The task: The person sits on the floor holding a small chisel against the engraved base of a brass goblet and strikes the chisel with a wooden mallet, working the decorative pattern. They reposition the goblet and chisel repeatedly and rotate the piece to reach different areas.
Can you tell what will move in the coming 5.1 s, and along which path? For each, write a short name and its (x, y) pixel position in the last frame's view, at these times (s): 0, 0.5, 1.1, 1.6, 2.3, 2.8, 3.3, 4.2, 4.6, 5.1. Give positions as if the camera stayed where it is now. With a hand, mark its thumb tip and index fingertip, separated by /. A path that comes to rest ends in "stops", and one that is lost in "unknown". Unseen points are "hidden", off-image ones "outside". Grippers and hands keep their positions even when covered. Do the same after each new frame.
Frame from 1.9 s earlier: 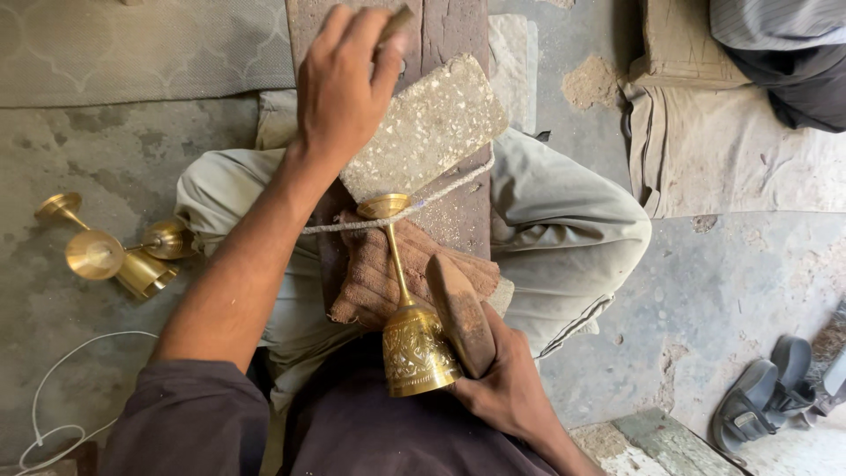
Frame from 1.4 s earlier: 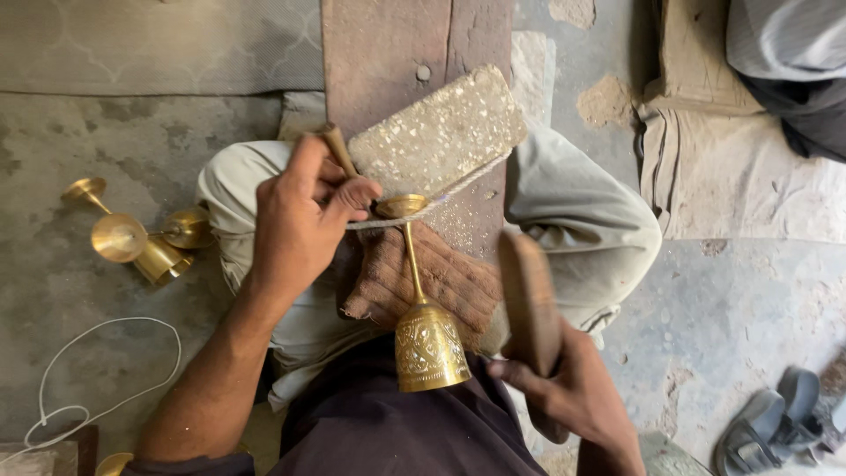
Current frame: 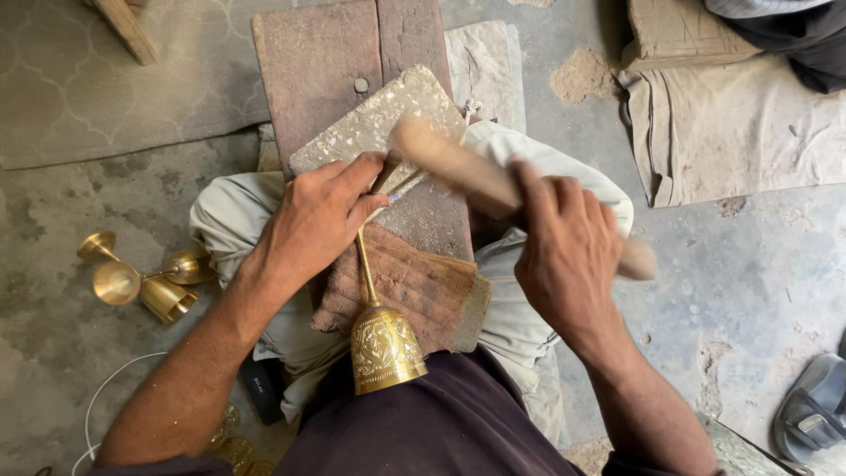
small metal chisel: (383, 175) (381, 173) (395, 171) (357, 170) (358, 168) (359, 169) (364, 164) (335, 158) (343, 167) (345, 166)
wooden mallet stick: (516, 196) (512, 175) (514, 183) (530, 182) (500, 178) (516, 201) (492, 185) (536, 137) (490, 81) (460, 83)
left hand: (386, 200)/(380, 161) (382, 199)/(378, 160) (389, 199)/(390, 157) (370, 194)/(357, 154) (367, 194)/(355, 153) (366, 191)/(357, 151) (367, 191)/(360, 156) (357, 185)/(338, 153) (359, 190)/(338, 156) (360, 188)/(339, 161)
right hand: (542, 222)/(542, 153) (542, 216)/(540, 159) (538, 242)/(546, 169) (554, 217)/(552, 146) (524, 200)/(509, 139) (534, 208)/(510, 140) (524, 221)/(513, 147) (558, 203)/(563, 121) (517, 153)/(509, 64) (511, 159)/(483, 87)

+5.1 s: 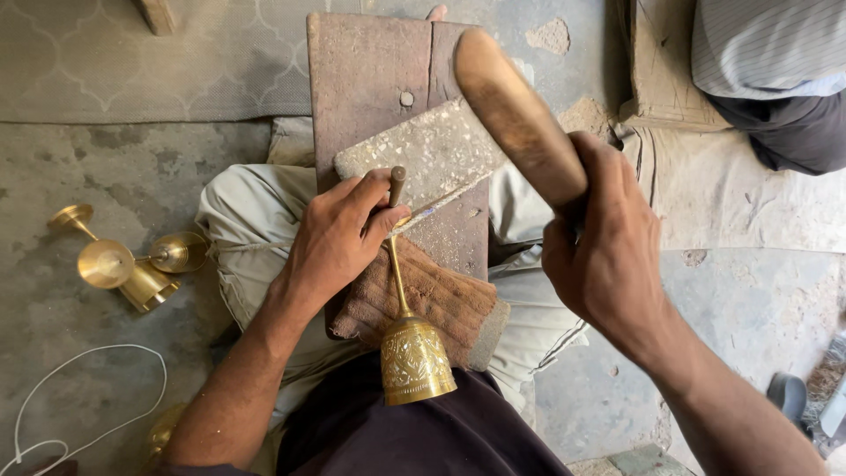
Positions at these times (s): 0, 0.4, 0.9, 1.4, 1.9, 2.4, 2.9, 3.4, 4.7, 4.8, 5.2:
small metal chisel: (395, 189) (399, 188) (402, 190) (426, 185) (385, 194) (388, 191) (390, 200) (392, 197) (357, 189) (351, 213) (347, 218)
wooden mallet stick: (535, 139) (529, 155) (554, 201) (614, 140) (534, 172) (503, 145) (557, 190) (531, 193) hidden hidden hidden
left hand: (406, 212)/(391, 184) (407, 212)/(392, 185) (410, 214)/(398, 179) (422, 208)/(424, 176) (400, 213)/(383, 184) (402, 211)/(386, 182) (403, 216)/(382, 195) (404, 220)/(385, 195) (378, 208)/(365, 199) (370, 222)/(355, 214) (375, 227)/(357, 217)
right hand: (567, 212)/(560, 147) (568, 201)/(564, 142) (569, 223)/(570, 155) (564, 228)/(585, 179) (563, 184)/(551, 134) (555, 176)/(531, 129) (560, 189)/(534, 147) (565, 205)/(554, 152) (488, 362)/(488, 318) (417, 378)/(450, 326) (444, 364)/(461, 316)

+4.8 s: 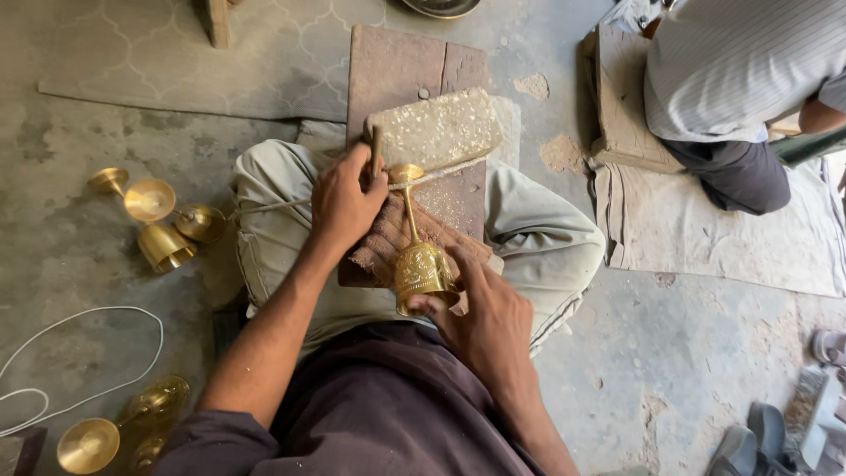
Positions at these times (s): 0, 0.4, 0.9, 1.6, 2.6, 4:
small metal chisel: (375, 153) (370, 161) (399, 120) (452, 146) (435, 150) (402, 137)
wooden mallet stick: hidden hidden hidden (573, 141) (553, 118) (505, 26)
engraved brass goblet: (419, 259) (411, 257) (412, 243) stops
left hand: (390, 162)/(378, 155) (393, 170)/(378, 163) (415, 138)/(401, 129) (438, 161)/(449, 138) (428, 158)/(442, 130) (408, 153)/(403, 123)
right hand: (420, 300)/(452, 250) (443, 301)/(460, 257) (479, 334)/(503, 297) (558, 196)/(569, 160) (580, 121)/(559, 82) (526, 67)/(517, 18)

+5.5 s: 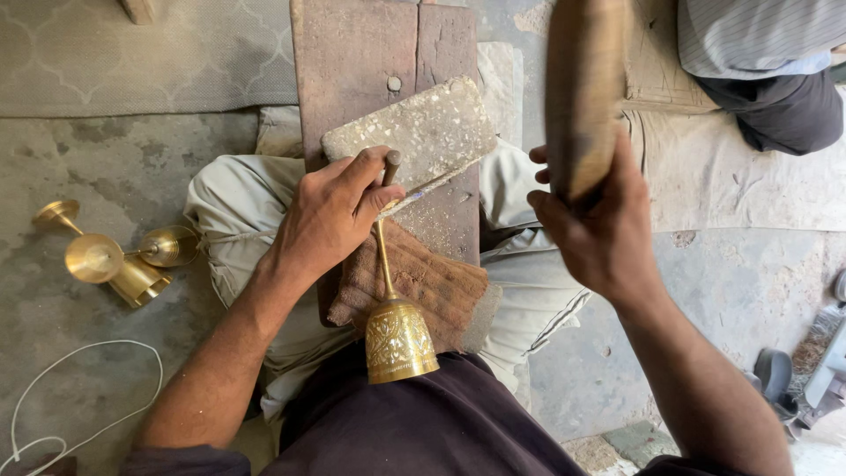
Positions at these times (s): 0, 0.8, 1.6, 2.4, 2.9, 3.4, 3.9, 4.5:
small metal chisel: (390, 172) (385, 167) (405, 171) (366, 171) (372, 175) (381, 165) (404, 156) (359, 170)
wooden mallet stick: (584, 106) (515, 143) (534, 178) (529, 68) (543, 141) (501, 121) (573, 74) (527, 124)
left hand: (404, 194)/(387, 155) (397, 187)/(384, 151) (407, 187)/(407, 155) (384, 189)/(362, 166) (388, 184)/(368, 154) (392, 187)/(379, 151) (402, 176)/(402, 141) (377, 184)/(355, 150)
right hand: (533, 190)/(560, 125) (544, 184)/(535, 119) (554, 199)/(544, 151) (528, 150)/(542, 81) (552, 134)/(519, 108) (557, 151)/(540, 107) (565, 161)/(577, 103) (536, 122)/(505, 90)

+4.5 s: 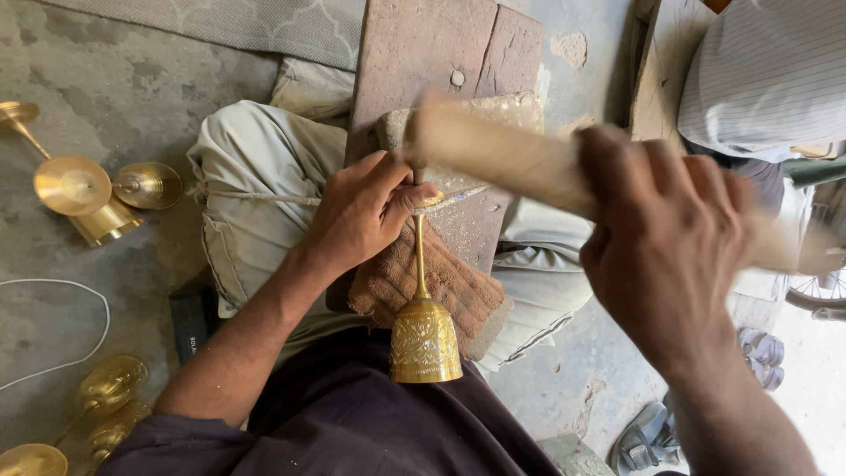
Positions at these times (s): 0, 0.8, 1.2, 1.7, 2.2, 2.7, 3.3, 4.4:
small metal chisel: (418, 175) hidden hidden (437, 168) hidden hidden hidden (422, 180)
wooden mallet stick: (608, 182) (614, 208) (583, 205) (606, 190) (612, 192) (523, 178) (573, 219) (517, 309)
left hand: (431, 192)/(419, 155) (429, 193)/(424, 163) (428, 197)/(424, 170) (435, 187)/(441, 155) (413, 189)/(401, 174) (408, 193)/(401, 175) (403, 198)/(399, 177) (417, 197)/(411, 179)
right hand: (614, 181)/(600, 147) (620, 195)/(601, 163) (607, 200)/(593, 158) (631, 220)/(636, 159) (575, 164)/(559, 149) (561, 181)/(561, 155) (575, 199)/(567, 164) (502, 347)/(533, 318)

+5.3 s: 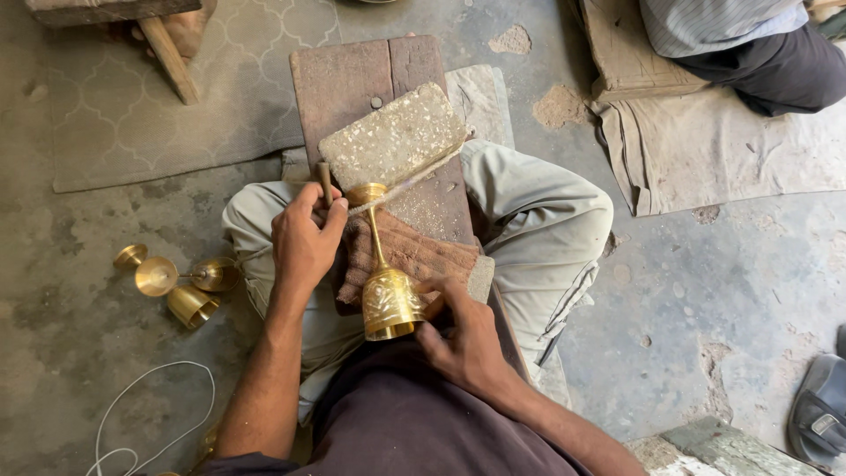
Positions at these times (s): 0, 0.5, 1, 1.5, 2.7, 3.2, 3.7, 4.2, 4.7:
small metal chisel: (325, 186) (315, 165) (401, 161) (394, 166) (358, 161) (352, 164) (352, 168) (331, 174) (333, 183)
wooden mallet stick: hidden hidden (526, 269) (479, 160) (487, 132) (458, 109) (417, 37) (394, 86) (398, 77)
left hand: (345, 197)/(336, 196) (341, 180)/(329, 174) (397, 184)/(401, 148) (386, 181)/(400, 155) (373, 177)/(358, 144) (367, 177)/(351, 164) (367, 181)/(349, 157) (349, 179)/(331, 165) (348, 184)/(333, 173)
right hand: (429, 327)/(427, 290) (483, 305)/(495, 284) (510, 296)/(541, 261) (486, 185)/(499, 157) (484, 120)/(473, 107) (458, 104)/(450, 94) (431, 98)/(424, 55) (411, 84)/(410, 84) (385, 66)/(368, 55)

